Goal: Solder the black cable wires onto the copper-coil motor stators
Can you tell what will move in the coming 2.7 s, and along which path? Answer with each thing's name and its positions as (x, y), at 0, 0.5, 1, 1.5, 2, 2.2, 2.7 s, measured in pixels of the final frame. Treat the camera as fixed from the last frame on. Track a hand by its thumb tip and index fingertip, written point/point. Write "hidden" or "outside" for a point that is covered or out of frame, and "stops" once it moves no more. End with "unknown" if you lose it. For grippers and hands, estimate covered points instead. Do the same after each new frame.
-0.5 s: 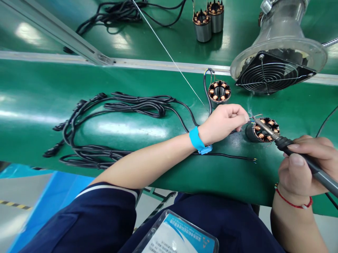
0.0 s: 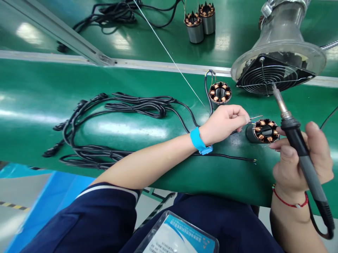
soldering iron: (300, 149) (277, 144) (317, 155) (293, 155) (292, 154) (298, 152) (306, 154)
right hand: (279, 147)/(311, 126) (254, 141)/(272, 117) (300, 151)/(322, 129) (297, 163)/(289, 145) (300, 164)/(291, 145) (306, 168)/(299, 145) (291, 150)/(317, 128)

